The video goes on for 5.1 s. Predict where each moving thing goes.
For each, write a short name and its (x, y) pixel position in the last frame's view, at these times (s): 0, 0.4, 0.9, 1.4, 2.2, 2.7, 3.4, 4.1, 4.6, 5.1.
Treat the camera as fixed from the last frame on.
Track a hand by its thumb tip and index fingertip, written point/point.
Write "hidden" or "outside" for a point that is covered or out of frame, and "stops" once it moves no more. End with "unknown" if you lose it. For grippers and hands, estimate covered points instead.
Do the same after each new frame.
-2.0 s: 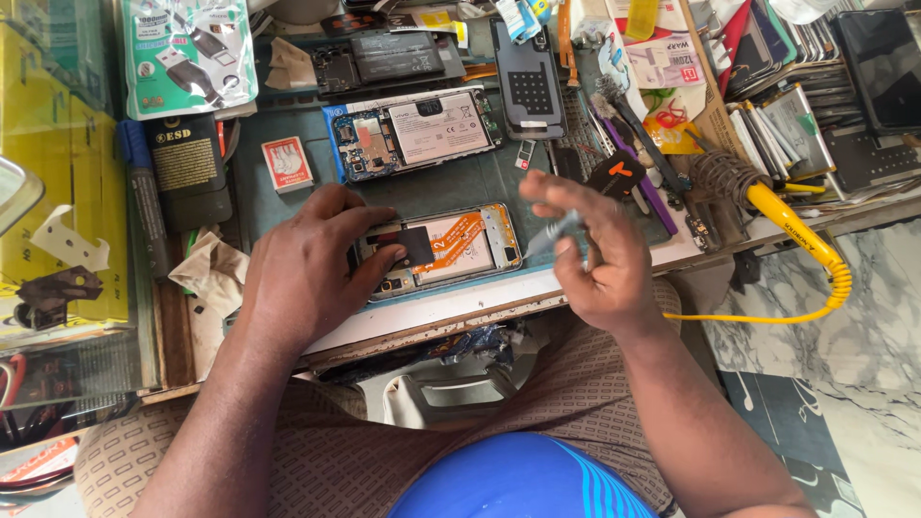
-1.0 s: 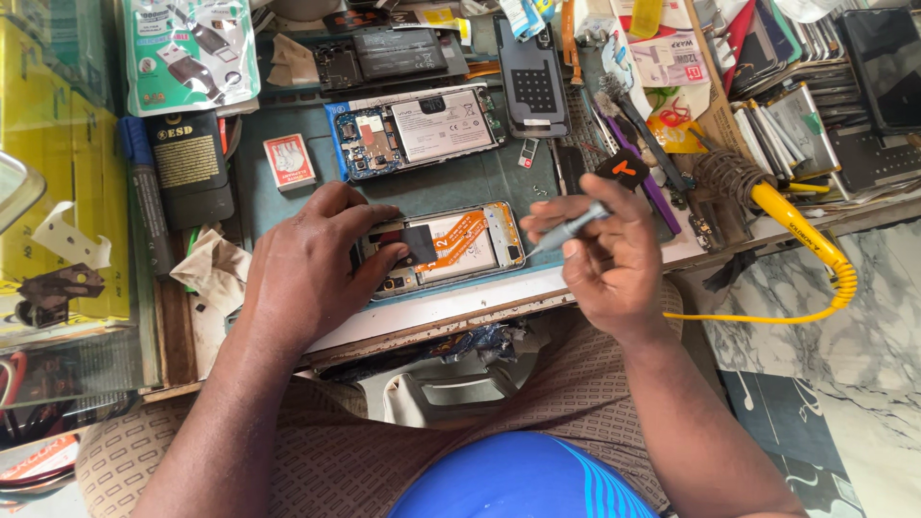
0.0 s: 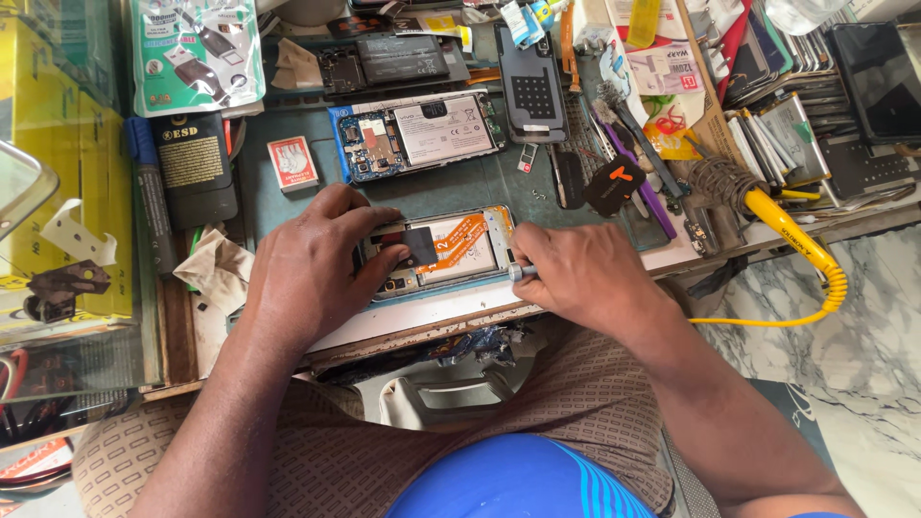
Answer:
small grey precision screwdriver: (527, 272) (565, 220) (588, 209) (557, 204) (537, 216) (533, 197) (534, 203) (542, 198) (532, 202) (532, 204)
right hand: (518, 283)/(533, 253) (545, 229)/(557, 211) (563, 206)/(562, 185) (534, 218)/(565, 155) (500, 228)/(530, 175) (498, 217)/(508, 161) (503, 214)/(517, 163) (519, 225)/(533, 166) (520, 220)/(528, 158) (525, 220)/(536, 153)

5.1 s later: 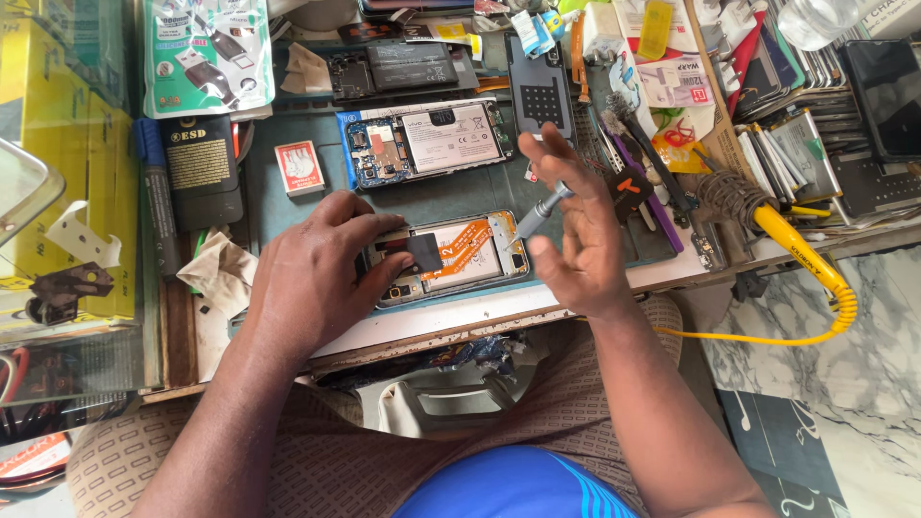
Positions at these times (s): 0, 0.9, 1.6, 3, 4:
small grey precision screwdriver: (538, 214) (542, 213) (545, 212) (564, 216) (608, 162)
right hand: (531, 230)/(544, 164) (547, 224)/(554, 161) (530, 230)/(554, 166) (551, 231)/(601, 161) (595, 158)/(608, 151)

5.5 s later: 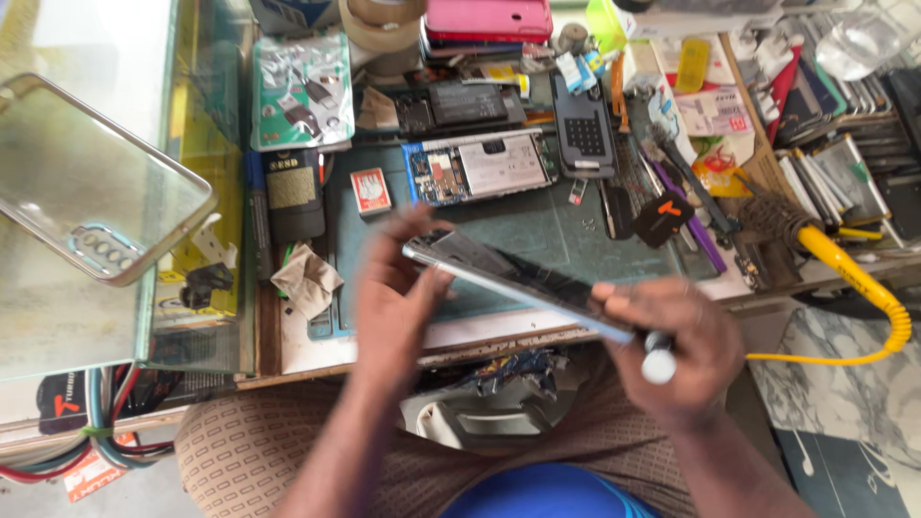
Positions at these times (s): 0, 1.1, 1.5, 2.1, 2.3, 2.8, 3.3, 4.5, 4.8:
small grey precision screwdriver: (658, 354) (584, 290) (603, 290) (640, 313) (638, 327) (621, 374) (626, 381) (606, 367) (641, 367)
opened light-blue smartphone with orange flex cable and loose screen: (518, 285) (543, 382) (542, 378) (520, 360) (527, 355) (522, 335) (521, 337) (524, 333) (538, 328)
left hand: (462, 270)/(421, 197) (554, 363)/(548, 291) (556, 361)/(536, 286) (540, 347)/(509, 268) (553, 344)/(498, 269) (538, 309)/(476, 256) (539, 314)/(468, 250) (536, 325)/(477, 235) (550, 304)/(478, 229)
right hand: (601, 314)/(614, 307) (547, 331)/(561, 288) (560, 326)/(581, 292) (578, 303)/(568, 293) (575, 321)/(579, 296) (560, 362)/(596, 352) (567, 377)/(596, 358) (554, 392)/(550, 318) (573, 364)/(574, 323)

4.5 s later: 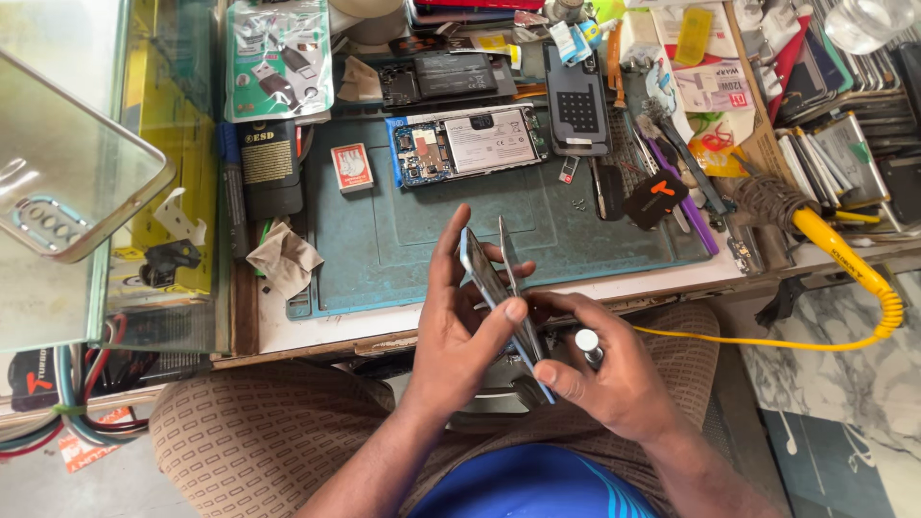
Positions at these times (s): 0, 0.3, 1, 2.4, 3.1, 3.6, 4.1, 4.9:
small grey precision screwdriver: (590, 348) (624, 349) (632, 357) (612, 327) hidden hidden hidden (627, 408)
opened light-blue smartphone with orange flex cable and loose screen: (508, 314) (522, 308) (527, 306) (528, 315) (514, 315) (514, 328) (525, 409) (499, 319)
left hand: (519, 306)/(461, 212) (534, 284)/(463, 206) (529, 281)/(464, 207) (560, 329)/(451, 195) (556, 367)/(439, 214) (549, 403)/(431, 224) (564, 480)/(445, 288) (535, 374)/(424, 211)
right hand: (537, 373)/(536, 298) (556, 344)/(559, 304) (567, 326)/(576, 310) (573, 371)/(565, 262) (584, 405)/(618, 279) (574, 428)/(629, 320) (573, 451)/(654, 370) (562, 399)/(599, 302)

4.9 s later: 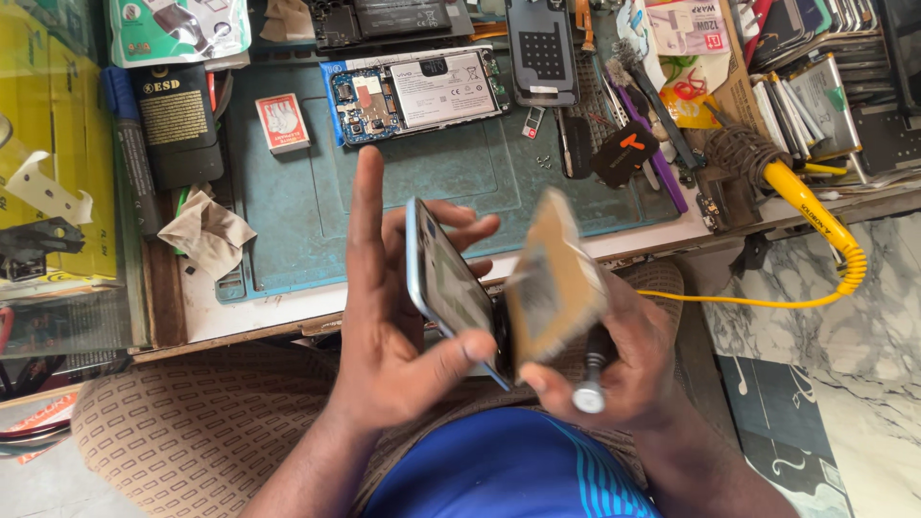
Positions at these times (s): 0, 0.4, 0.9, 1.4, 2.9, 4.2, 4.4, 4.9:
small grey precision screwdriver: (591, 377) (539, 403) (540, 405) (532, 397) (561, 410) (550, 434) (559, 425) (556, 481)
opened light-blue smartphone with orange flex cable and loose screen: (455, 291) (464, 287) (461, 289) (465, 298) (473, 300) (483, 334) (482, 339) (496, 383)
left hand: (493, 352)/(364, 170) (496, 313)/(371, 164) (495, 297)/(379, 159) (495, 286)/(402, 161) (490, 261)/(435, 171) (510, 276)/(485, 216) (513, 277)/(488, 221) (540, 322)/(521, 278)
right hand: (526, 370)/(563, 267) (525, 366)/(490, 327) (529, 393)/(502, 349) (504, 385)/(506, 362) (514, 391)/(507, 348) (517, 439)/(503, 406) (522, 422)/(499, 407) (525, 469)/(492, 449)

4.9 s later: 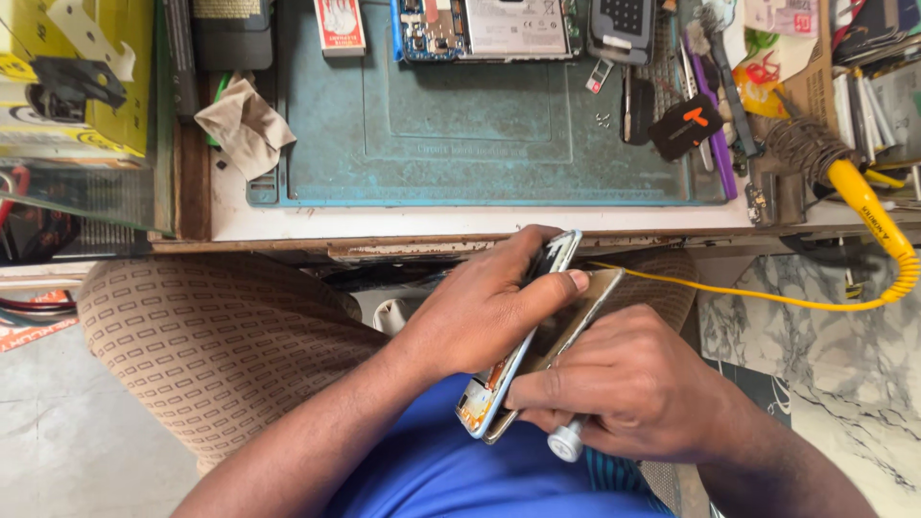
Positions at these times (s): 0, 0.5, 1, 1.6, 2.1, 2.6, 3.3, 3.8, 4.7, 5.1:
small grey precision screwdriver: (570, 435) (561, 433) (562, 441) (548, 449) (533, 445) (531, 451) (500, 463) (510, 483) (521, 460) (515, 462)
opened light-blue smartphone with orange flex cable and loose screen: (520, 334) (519, 331) (517, 333) (514, 330) (511, 322) (510, 322) (472, 286) (422, 283) (420, 273) (416, 276)
left hand: (578, 279)/(556, 235) (575, 281)/(555, 240) (574, 285)/(557, 241) (568, 282)/(553, 241) (562, 274)/(562, 245) (564, 284)/(565, 221) (521, 268)/(509, 127) (453, 360)/(394, 120) (448, 335)/(388, 113) (446, 350)/(387, 130)
right hand: (537, 420)/(510, 395) (530, 417)/(510, 397) (510, 432)/(506, 405) (506, 436)/(509, 395) (516, 427)/(506, 387) (526, 423)/(493, 386) (518, 410)/(483, 377) (509, 422)/(479, 400) (510, 405)/(490, 407) (510, 410)/(485, 404)

